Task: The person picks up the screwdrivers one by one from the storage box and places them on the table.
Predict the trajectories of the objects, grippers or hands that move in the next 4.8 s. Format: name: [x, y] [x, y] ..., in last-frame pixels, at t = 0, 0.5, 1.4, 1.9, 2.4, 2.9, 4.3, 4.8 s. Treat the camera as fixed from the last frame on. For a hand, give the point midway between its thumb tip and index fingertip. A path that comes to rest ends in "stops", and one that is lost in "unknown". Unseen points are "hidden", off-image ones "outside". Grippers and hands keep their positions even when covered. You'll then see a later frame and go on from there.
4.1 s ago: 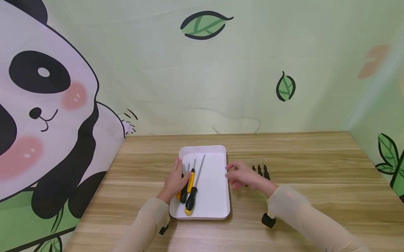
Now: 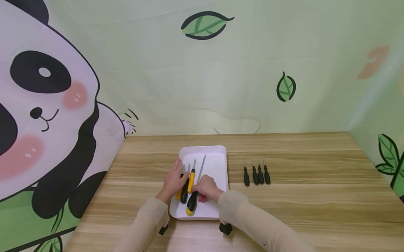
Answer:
large black and yellow screwdriver: [194, 193] [196, 193] [198, 192] [199, 191] [199, 190] [199, 187] [210, 177] [216, 174]
right hand: [193, 185] [194, 184] [195, 183] [195, 182] [196, 181] [197, 178] [207, 169] [213, 165]

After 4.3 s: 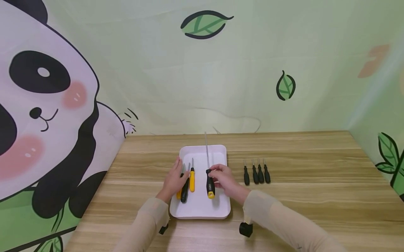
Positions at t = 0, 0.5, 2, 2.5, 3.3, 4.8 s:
large black and yellow screwdriver: [210, 176] [216, 173] [241, 166] [250, 165] [261, 166] [275, 170]
right hand: [207, 168] [213, 165] [237, 159] [244, 158] [255, 158] [266, 161]

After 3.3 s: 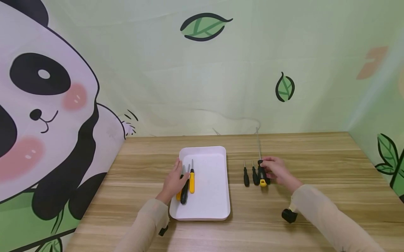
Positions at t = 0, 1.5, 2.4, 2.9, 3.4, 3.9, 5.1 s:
large black and yellow screwdriver: [261, 167] [275, 171] stops
right hand: [254, 159] [266, 163] [266, 163] [265, 163] [267, 163] [267, 163] [269, 159]

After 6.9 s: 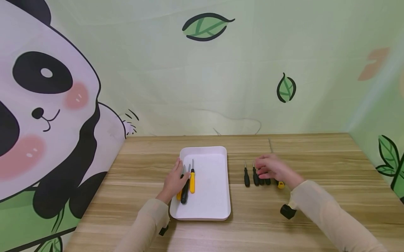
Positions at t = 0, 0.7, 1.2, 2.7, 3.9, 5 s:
right hand: [249, 159] [242, 162] [237, 163] [218, 168] [206, 170] [198, 172]

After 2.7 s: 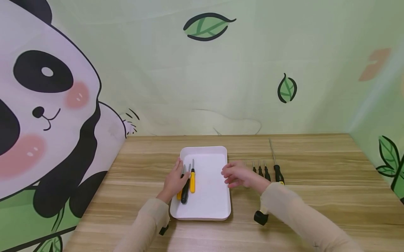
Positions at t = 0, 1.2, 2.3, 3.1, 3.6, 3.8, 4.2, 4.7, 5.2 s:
right hand: [218, 168] [207, 170] [199, 171] [194, 172] stops

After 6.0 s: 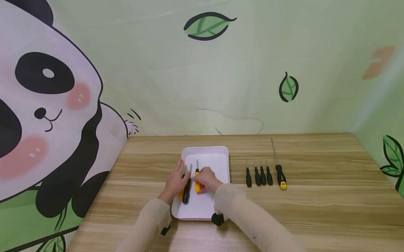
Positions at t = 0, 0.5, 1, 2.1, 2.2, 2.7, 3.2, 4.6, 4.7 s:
small yellow-handled screwdriver: [198, 177] [198, 175] [198, 172] [201, 167] [202, 167] [205, 165] [209, 164] [231, 161] [233, 160]
right hand: [195, 174] [196, 173] [196, 171] [199, 165] [200, 165] [202, 164] [206, 163] [227, 160] [229, 159]

